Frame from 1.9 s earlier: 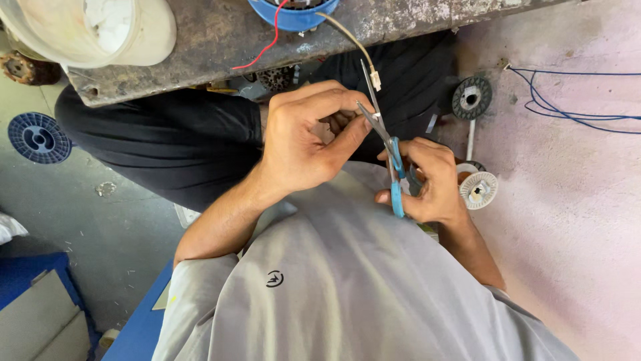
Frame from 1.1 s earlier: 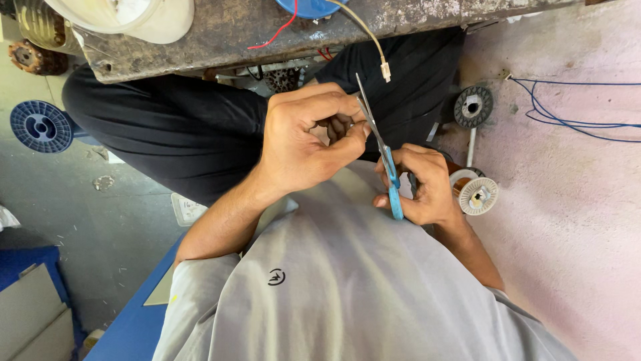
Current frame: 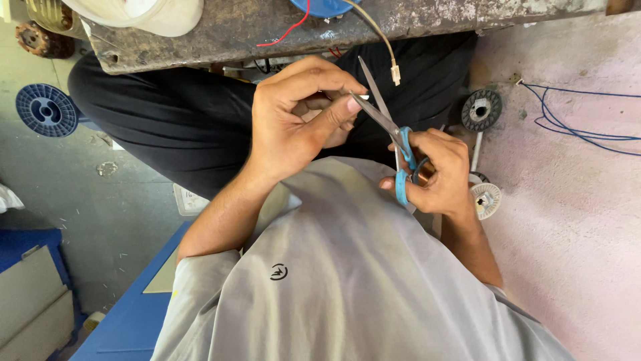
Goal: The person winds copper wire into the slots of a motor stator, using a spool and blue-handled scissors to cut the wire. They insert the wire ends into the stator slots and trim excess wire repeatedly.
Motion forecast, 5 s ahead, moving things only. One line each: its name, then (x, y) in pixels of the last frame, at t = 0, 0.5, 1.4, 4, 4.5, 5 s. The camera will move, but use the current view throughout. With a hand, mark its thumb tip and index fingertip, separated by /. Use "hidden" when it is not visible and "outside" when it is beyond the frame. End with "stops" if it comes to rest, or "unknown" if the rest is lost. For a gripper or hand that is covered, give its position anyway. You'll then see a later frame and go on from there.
blue-handled scissors: (397, 135) (382, 130) (523, 43) hidden (526, 50) (526, 50)
small white insulation sleeve: (362, 97) (366, 102) (374, 110) hidden hidden hidden
left hand: (356, 102)/(359, 90) (362, 99)/(360, 94) (365, 108)/(372, 99) unknown
right hand: (378, 186)/(396, 146) (365, 182)/(380, 147) (521, 75)/(540, 62) unknown

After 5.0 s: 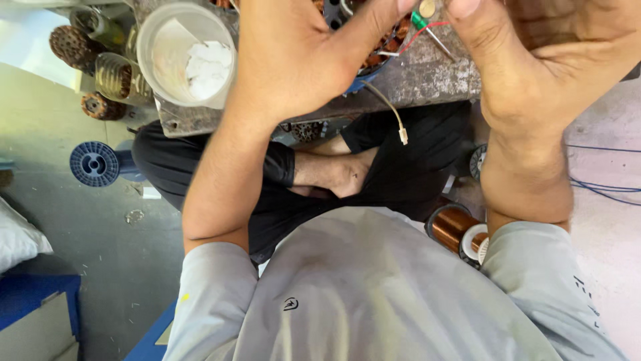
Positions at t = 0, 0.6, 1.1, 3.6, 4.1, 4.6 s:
small white insulation sleeve: hidden outside (457, 4) hidden hidden (401, 53)
thin dark stator lead wire: hidden outside (434, 18) outside hidden hidden
right hand: (467, 27)/(474, 14) (498, 2)/outside (472, 5)/outside unknown

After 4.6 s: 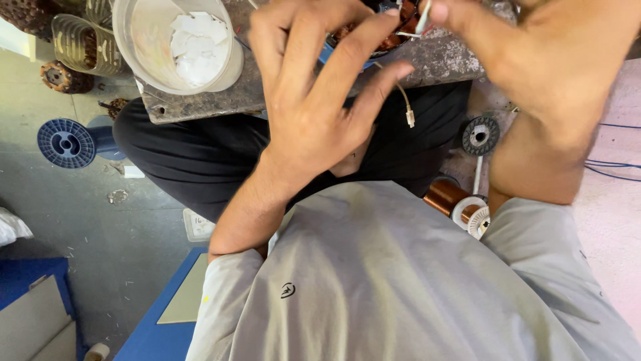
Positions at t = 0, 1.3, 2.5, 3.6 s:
blue-handled scissors: hidden (518, 108) (402, 153) (432, 142)
small white insulation sleeve: (424, 17) (381, 106) (379, 122) (375, 113)
left hand: (401, 69)/(391, 27) (377, 115)/(377, 95) (379, 123)/(372, 124) (375, 124)/(366, 104)
right hand: (443, 32)/outside (504, 146)/(519, 122) (390, 197)/(402, 167) (410, 195)/(421, 159)

